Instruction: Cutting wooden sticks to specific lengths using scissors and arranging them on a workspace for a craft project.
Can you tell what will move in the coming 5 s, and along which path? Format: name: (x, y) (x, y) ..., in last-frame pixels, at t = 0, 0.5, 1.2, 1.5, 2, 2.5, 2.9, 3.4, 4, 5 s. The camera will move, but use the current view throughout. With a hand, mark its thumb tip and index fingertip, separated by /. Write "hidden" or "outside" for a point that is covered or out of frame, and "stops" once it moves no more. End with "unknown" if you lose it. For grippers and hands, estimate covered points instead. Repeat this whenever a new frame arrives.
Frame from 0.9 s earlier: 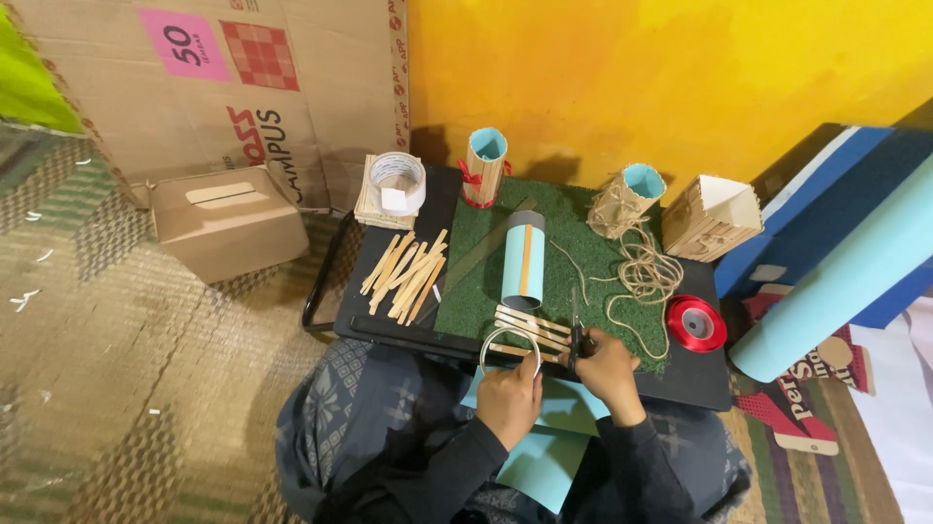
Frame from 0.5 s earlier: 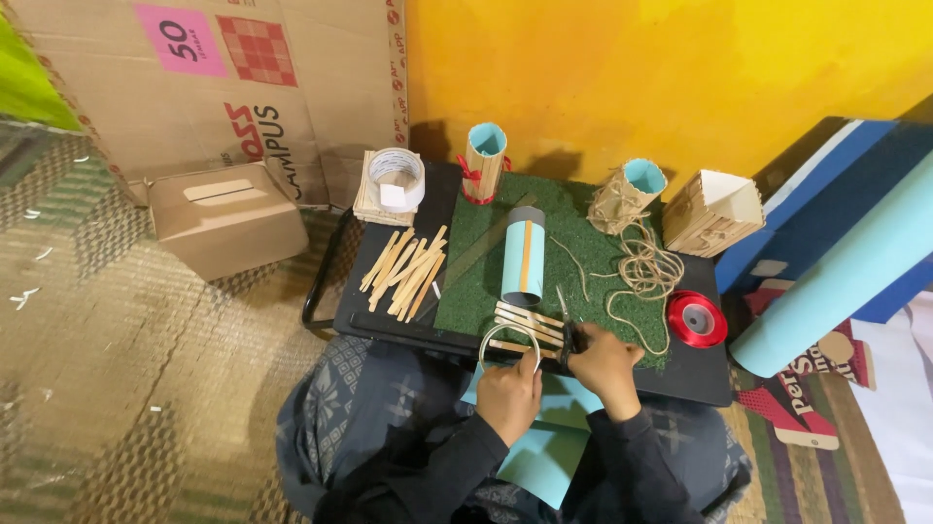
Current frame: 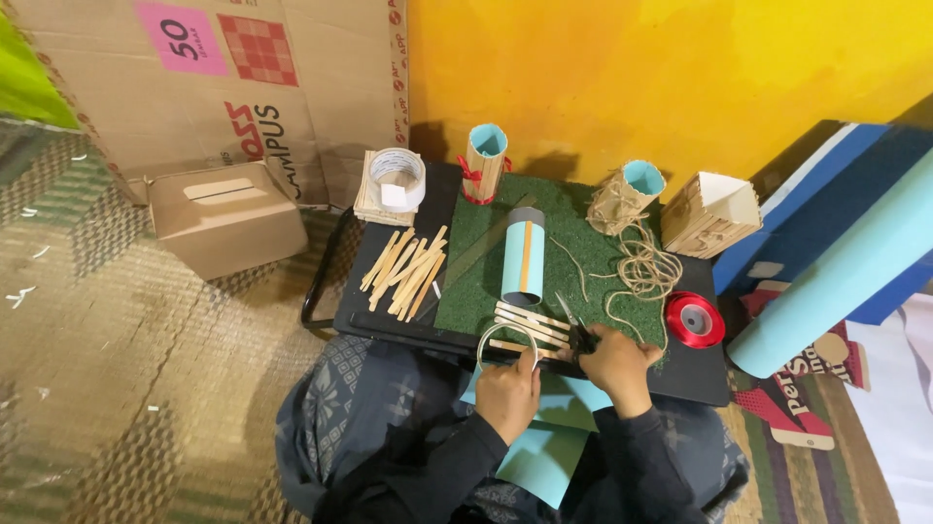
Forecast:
black-handled scissors: (576, 333) (573, 332) (573, 336) (581, 335) (571, 352) (574, 357) (575, 360) (603, 369) (575, 403) (558, 391)
thin white tape roll: (507, 351) (507, 350) (506, 351) (506, 351) (510, 351) (461, 332) (464, 333) (454, 344) (458, 360) (490, 383)
wooden craft stick: (522, 349) (522, 349) (522, 349) (522, 349) (522, 349) (526, 349) (527, 357) (528, 366) (515, 362) (533, 366)
left hand: (531, 370)/(530, 350) (530, 370)/(528, 351) (528, 371)/(527, 354) (528, 371)/(530, 352) (531, 377)/(536, 351) (497, 353)/(482, 326) (491, 359)/(495, 327) (487, 371)/(485, 342) (477, 382)/(481, 368) (508, 398)/(511, 388)
right hand: (565, 353)/(589, 340) (557, 351)/(583, 338) (556, 354)/(583, 342) (561, 355)/(589, 347) (558, 363)/(570, 341) (560, 364)/(573, 349) (561, 367)/(573, 349) (578, 369)/(592, 358) (548, 419)/(554, 380) (530, 400)/(536, 377)

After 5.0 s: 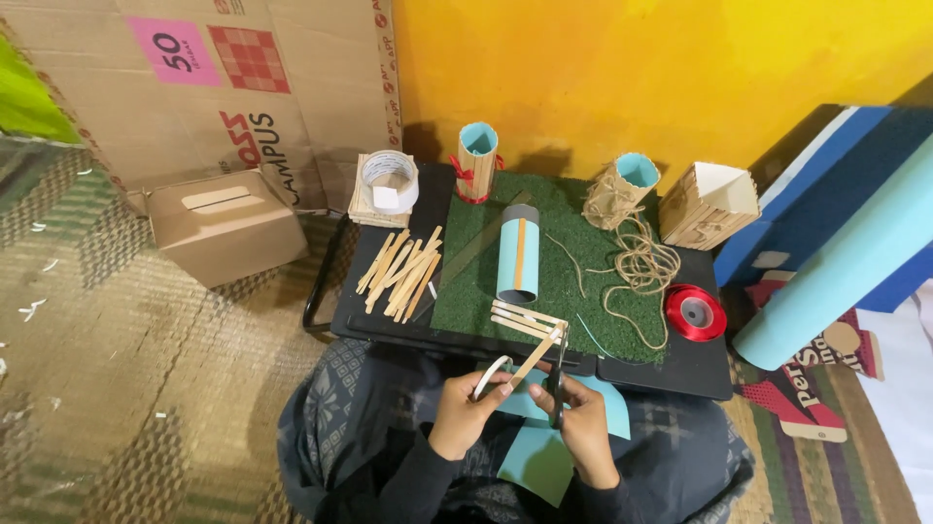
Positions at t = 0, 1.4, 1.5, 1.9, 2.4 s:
black-handled scissors: (557, 384) (565, 383) (565, 383) (565, 383) (579, 382)
right hand: (530, 393)/(536, 370) (538, 389)/(544, 368) (537, 390)/(544, 368) (542, 388)/(545, 370) (551, 381)/(555, 368)

